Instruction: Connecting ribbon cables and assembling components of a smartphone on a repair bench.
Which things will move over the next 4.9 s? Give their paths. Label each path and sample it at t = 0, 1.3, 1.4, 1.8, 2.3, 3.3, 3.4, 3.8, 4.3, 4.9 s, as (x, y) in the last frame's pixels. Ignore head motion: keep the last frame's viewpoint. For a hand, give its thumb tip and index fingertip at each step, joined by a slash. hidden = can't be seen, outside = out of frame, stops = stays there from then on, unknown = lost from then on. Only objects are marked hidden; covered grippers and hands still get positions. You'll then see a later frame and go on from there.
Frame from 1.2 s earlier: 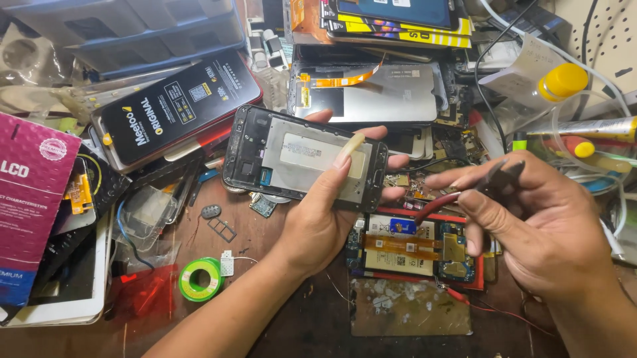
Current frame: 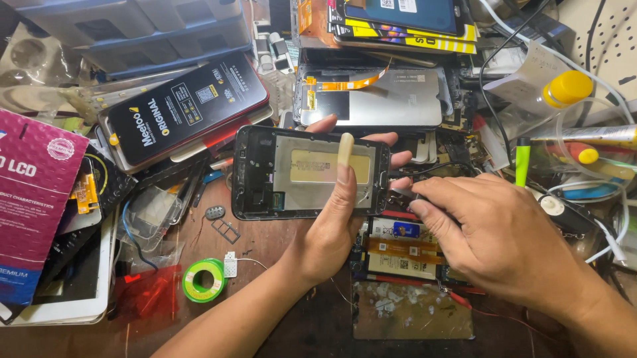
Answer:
black smartphone frame with metal plate: (311, 173) (331, 203) (327, 200) (323, 191) (319, 184) (320, 183) (320, 183) (323, 186) (319, 185) (320, 179)
left hand: (346, 168)/(341, 124) (370, 189)/(368, 140) (367, 187)/(365, 138) (360, 184)/(357, 135) (357, 174)/(355, 132) (360, 174)/(358, 132) (359, 174)/(357, 132) (360, 179)/(359, 133) (353, 176)/(353, 130) (352, 173)/(354, 131)

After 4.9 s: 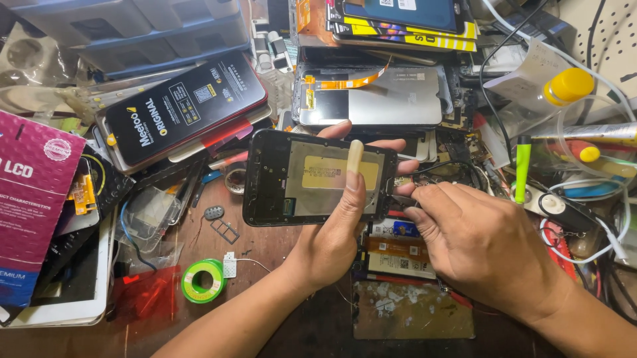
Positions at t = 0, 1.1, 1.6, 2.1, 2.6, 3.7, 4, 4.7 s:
black smartphone frame with metal plate: (320, 179) (321, 182) (327, 193) (330, 195) (322, 180) stops
left hand: (352, 173)/(353, 131) (361, 175)/(357, 134) (365, 188)/(365, 138) (369, 191)/(368, 137) (359, 174)/(360, 132) stops
right hand: (408, 211)/(407, 197) (409, 213)/(406, 200) (411, 214)/(411, 208) (409, 212)/(408, 205) (408, 211)/(412, 212) (408, 211)/(412, 204) (412, 213)/(412, 207) (408, 211)/(414, 209)

